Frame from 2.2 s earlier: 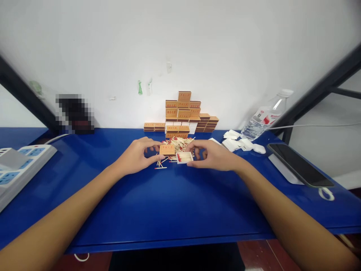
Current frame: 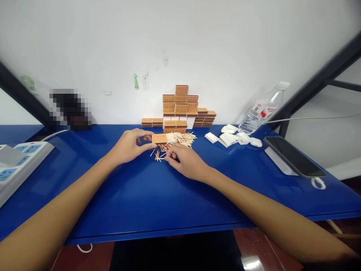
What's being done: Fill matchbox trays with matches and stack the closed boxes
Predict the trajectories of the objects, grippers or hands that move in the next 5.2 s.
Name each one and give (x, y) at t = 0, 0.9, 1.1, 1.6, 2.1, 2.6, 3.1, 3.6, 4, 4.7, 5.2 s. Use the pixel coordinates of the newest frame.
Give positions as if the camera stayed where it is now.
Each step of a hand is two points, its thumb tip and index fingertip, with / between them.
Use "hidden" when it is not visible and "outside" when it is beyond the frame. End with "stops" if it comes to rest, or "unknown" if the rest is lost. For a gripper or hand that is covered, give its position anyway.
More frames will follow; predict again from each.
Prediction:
orange matchbox sleeve: (160, 139) (157, 137) (159, 139) (162, 143) (163, 144) (163, 143) (163, 144) (162, 142) (162, 139) (150, 121) (153, 117)
white matchbox tray: (171, 138) (170, 135) (172, 139) (175, 146) (175, 147) (176, 146) (176, 146) (176, 143) (174, 138) hidden hidden
left hand: (156, 146)/(157, 137) (156, 144)/(156, 135) (156, 146)/(157, 136) (159, 149)/(164, 139) (159, 150)/(164, 140) (159, 150)/(163, 139) (160, 151)/(164, 140) (160, 149)/(163, 138) (161, 147)/(162, 139) (149, 124)/(149, 121) (155, 121)/(151, 120)
right hand: (167, 158)/(169, 160) (166, 153)/(168, 156) (181, 139)/(184, 143) (182, 142)/(183, 144) (181, 144)/(182, 146) (181, 145)/(184, 144) (182, 145)/(184, 147) (181, 139)/(182, 141) (177, 140)/(167, 141) (174, 150)/(174, 151) (177, 147)/(177, 149)

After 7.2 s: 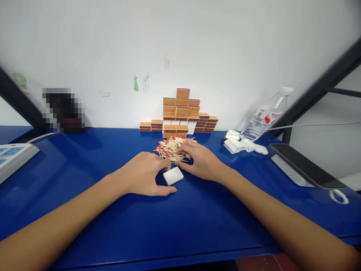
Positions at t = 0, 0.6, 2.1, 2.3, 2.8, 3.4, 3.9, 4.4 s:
white matchbox tray: (173, 176) (176, 178) (172, 167) stops
left hand: (174, 190)/(164, 176) (173, 186)/(166, 178) (170, 175)/(162, 168) (173, 175)/(164, 166) (173, 173)/(173, 167) (175, 173)/(169, 167) (176, 172)/(172, 167) (173, 169)/(174, 170)
right hand: (176, 161)/(179, 157) (175, 159)/(179, 158) (178, 163)/(178, 162) (182, 159)/(182, 162) (179, 163)/(175, 164) (179, 163)/(187, 165) (180, 167)/(188, 170) (183, 164)/(184, 168)

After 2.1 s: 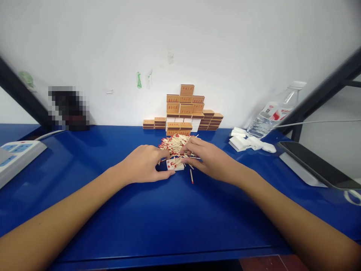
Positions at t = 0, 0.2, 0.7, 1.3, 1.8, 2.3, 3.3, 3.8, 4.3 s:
bunch of red-tipped matches: (178, 161) (179, 161) (177, 163) (176, 163) (177, 163) (176, 163) (173, 164) (174, 167) (175, 168)
left hand: (174, 172)/(165, 165) (177, 172)/(168, 163) (177, 170)/(176, 165) (179, 170)/(173, 164) (179, 169)/(176, 164) (177, 166)/(177, 167) (179, 174)/(175, 160) (177, 172)/(174, 167) (178, 174)/(176, 170)
right hand: (182, 160)/(182, 159) (186, 156)/(186, 159) (183, 160)/(179, 161) (183, 160)/(191, 162) (184, 164)/(192, 167) (186, 161)/(187, 165) (183, 160)/(184, 163) (180, 165)/(180, 166) (177, 170)/(180, 171)

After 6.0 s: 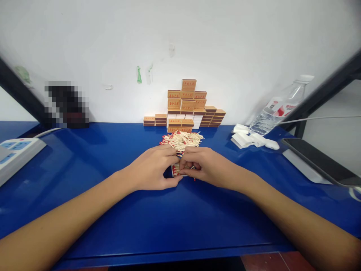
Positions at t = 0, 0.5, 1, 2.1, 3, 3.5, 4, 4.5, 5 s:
white matchbox tray: (179, 170) (180, 170) (181, 169) (179, 158) (180, 164) (180, 165) (181, 166) (181, 167) (172, 151)
bunch of red-tipped matches: (178, 169) (179, 169) (180, 168) (179, 158) (180, 164) (180, 165) (181, 166) (181, 167) (172, 150)
single red-tipped match: (195, 176) (195, 176) (195, 176) (195, 176) (195, 168) (191, 162) hidden hidden hidden
left hand: (181, 176)/(178, 171) (183, 176)/(178, 171) (183, 176)/(178, 170) (177, 166)/(177, 155) (178, 169)/(177, 161) (179, 171)/(177, 164) (182, 172)/(182, 164) (181, 173)/(180, 166) (171, 156)/(169, 148)
right hand: (183, 172)/(183, 173) (181, 172)/(184, 174) (183, 168)/(185, 172) (194, 163)/(192, 163) (195, 167)/(199, 167) (191, 163)/(197, 166) (186, 165)/(186, 167) (184, 166)/(189, 170) (190, 159)/(200, 162)

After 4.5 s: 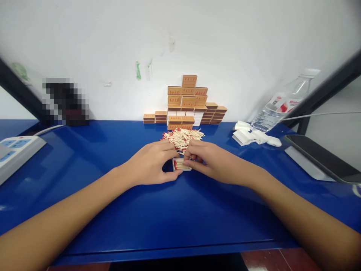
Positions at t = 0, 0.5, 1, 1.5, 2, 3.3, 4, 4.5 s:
white matchbox tray: (182, 164) (172, 148) (171, 147) (171, 143) (172, 142) (181, 160) (181, 160) (177, 151)
bunch of red-tipped matches: (181, 164) (172, 147) (171, 146) (171, 142) (172, 141) (181, 159) (181, 160) (177, 150)
left hand: (182, 170)/(181, 163) (171, 153)/(169, 145) (171, 152)/(169, 145) (170, 148)/(166, 142) (170, 148)/(166, 142) (181, 165)/(179, 159) (181, 166)/(182, 157) (177, 156)/(177, 148)
right hand: (184, 163)/(189, 167) (191, 157)/(200, 159) (193, 156)/(200, 161) (177, 155)/(192, 157) (186, 157)/(193, 161) (186, 155)/(189, 156) (187, 156)/(187, 159) (186, 154)/(179, 152)

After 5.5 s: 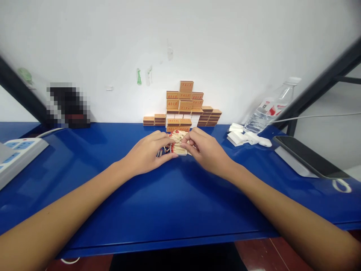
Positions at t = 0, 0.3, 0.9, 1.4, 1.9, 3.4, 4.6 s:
white matchbox tray: (179, 148) (172, 139) (171, 139) (174, 145) (174, 144) (175, 146) (182, 155)
bunch of red-tipped matches: (179, 148) (172, 138) (171, 139) (174, 144) (174, 143) (175, 145) (182, 154)
left hand: (177, 155)/(177, 145) (171, 145)/(169, 136) (171, 146)/(168, 137) (173, 151)/(171, 140) (173, 151)/(171, 141) (175, 153)/(172, 143) (182, 162)/(180, 153)
right hand: (184, 144)/(185, 147) (190, 137)/(192, 142) (189, 154)/(194, 158) (191, 157)/(195, 160) (187, 157)/(190, 159) (188, 157)/(192, 160) (188, 151)/(189, 153)

